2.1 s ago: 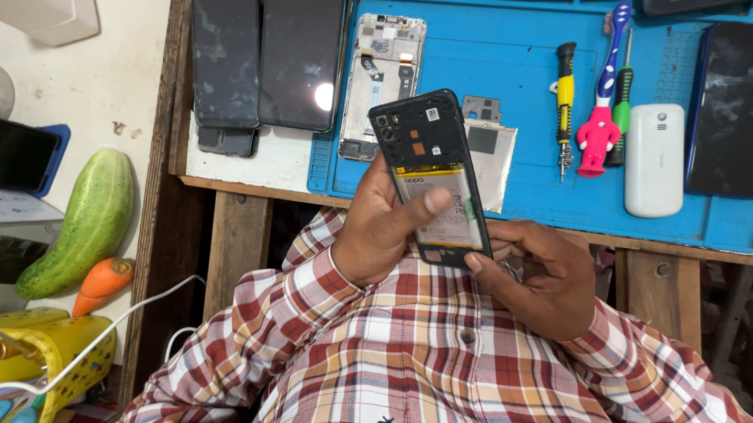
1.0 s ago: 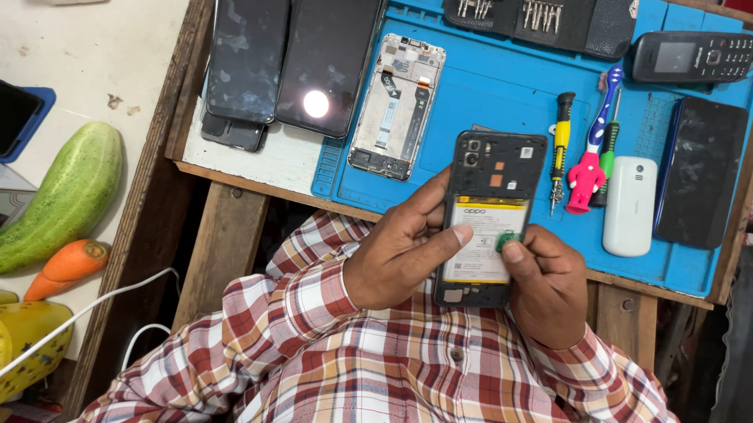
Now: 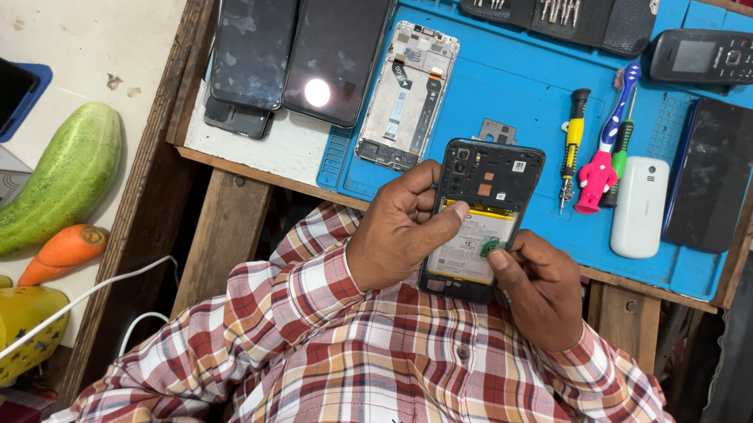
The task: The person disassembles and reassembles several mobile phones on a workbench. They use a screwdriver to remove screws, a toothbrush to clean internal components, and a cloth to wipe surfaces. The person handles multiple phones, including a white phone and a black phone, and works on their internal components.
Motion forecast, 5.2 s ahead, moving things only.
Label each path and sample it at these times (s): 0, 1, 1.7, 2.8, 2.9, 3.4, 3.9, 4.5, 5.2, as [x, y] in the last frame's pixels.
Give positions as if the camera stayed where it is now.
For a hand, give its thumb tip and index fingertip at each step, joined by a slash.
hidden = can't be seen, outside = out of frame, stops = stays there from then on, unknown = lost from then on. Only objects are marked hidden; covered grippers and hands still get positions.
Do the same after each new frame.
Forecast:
black Oppo phone with exposed battery: [480, 221] [511, 198] [437, 79] [475, 100] [473, 98] [456, 103] [451, 82] [457, 56] [457, 56]
left hand: [462, 211]/[472, 188] [470, 217]/[491, 170] [415, 111]/[412, 43] [468, 162]/[452, 56] [467, 167]/[453, 66] [461, 170]/[447, 89] [458, 156]/[454, 110] [415, 226]/[408, 203] [426, 156]/[414, 142]
right hand: [497, 256]/[489, 259] [533, 239]/[510, 222] [470, 251]/[486, 210] [450, 220]/[495, 167] [445, 215]/[493, 165] [440, 210]/[484, 166] [426, 233]/[471, 172] [453, 227]/[469, 224] [445, 244]/[456, 217]

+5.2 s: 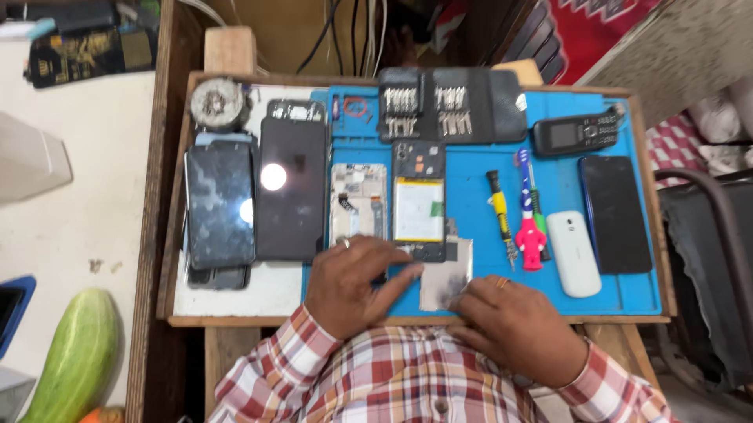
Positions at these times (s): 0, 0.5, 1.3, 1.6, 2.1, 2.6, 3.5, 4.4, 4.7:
black Oppo phone with exposed battery: [419, 201] [419, 201] [419, 201] [419, 201] [419, 201] [419, 201] [412, 227] [412, 238] [409, 233]
silver and black foil shield sheet: [447, 274] [447, 274] [447, 274] [447, 274] [447, 274] [447, 274] [447, 274] [450, 270] [457, 256]
left hand: [417, 275]/[403, 265] [415, 273]/[404, 239] [417, 274]/[404, 234] [421, 275]/[410, 234] [417, 273]/[406, 235] [413, 262]/[407, 222] [430, 175]/[412, 139] [438, 182]/[436, 165] [429, 177]/[427, 159]
right hand: [455, 335]/[455, 309] [449, 343]/[460, 306] [448, 319]/[457, 306] [444, 320]/[456, 307] [445, 311]/[465, 307] [437, 318]/[446, 262] [452, 327]/[457, 284] [437, 321]/[453, 232] [447, 298]/[467, 233]

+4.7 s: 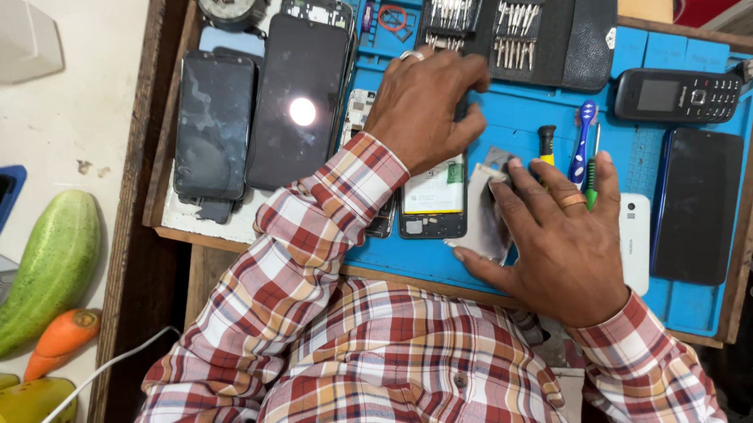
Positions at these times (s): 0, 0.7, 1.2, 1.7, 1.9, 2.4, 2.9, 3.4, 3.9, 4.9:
black Oppo phone with exposed battery: [435, 172] [451, 172] [467, 177] [482, 179] [482, 179] [482, 179] [483, 175] [482, 182] [482, 182] [469, 186]
silver and black foil shield sheet: [486, 209] [569, 186] [592, 130] [523, 194] [482, 206] [478, 208] [394, 111] [373, 152] [379, 144] [379, 144]
left hand: [475, 109]/[477, 85] [457, 147]/[464, 91] [465, 260]/[454, 175] [474, 272]/[460, 155] [468, 271]/[462, 165] [462, 259]/[467, 184] [402, 184]/[377, 98] [380, 217]/[381, 140] [480, 125]/[461, 108] [429, 150]/[491, 141]
right hand: [462, 250]/[504, 184] [620, 194]/[684, 147] [608, 200]/[633, 164] [528, 241]/[531, 225] [467, 253]/[473, 235] [492, 245]/[515, 200] [485, 234]/[521, 178] [482, 265]/[486, 218] [489, 264]/[523, 180] [466, 284]/[499, 215]

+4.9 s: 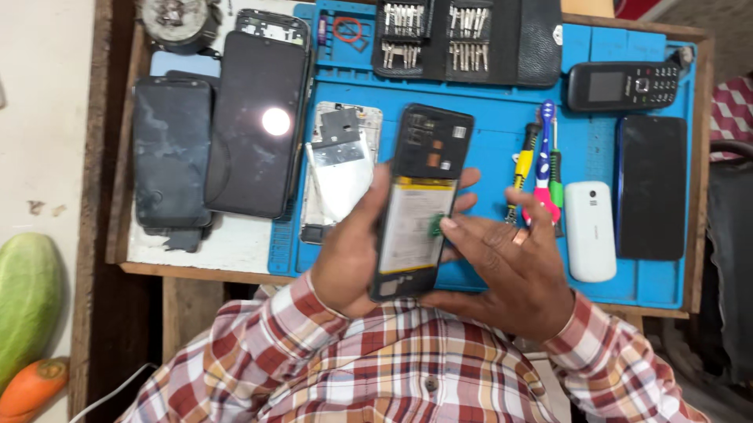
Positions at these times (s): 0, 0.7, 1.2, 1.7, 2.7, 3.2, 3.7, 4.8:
black Oppo phone with exposed battery: [421, 202] [392, 194] [396, 193] [388, 192] [414, 211] [413, 211] [396, 196] [401, 199]
green and black screwdriver: [555, 180] [555, 180] [534, 183] [523, 192] [429, 303] [434, 304] [413, 334] [436, 333]
left hand: [373, 171]/[438, 152] [345, 160]/[414, 148] [351, 161]/[416, 149] [343, 162]/[407, 149] [377, 174]/[434, 175] [378, 177]/[429, 175] [355, 162]/[422, 165] [365, 172]/[419, 157]
right hand: [431, 302]/[455, 230] [542, 182]/[550, 166] [569, 183]/[541, 166] [562, 172]/[550, 160] [441, 238]/[449, 219] [433, 242]/[436, 227] [397, 273]/[396, 259] [404, 279]/[408, 270]

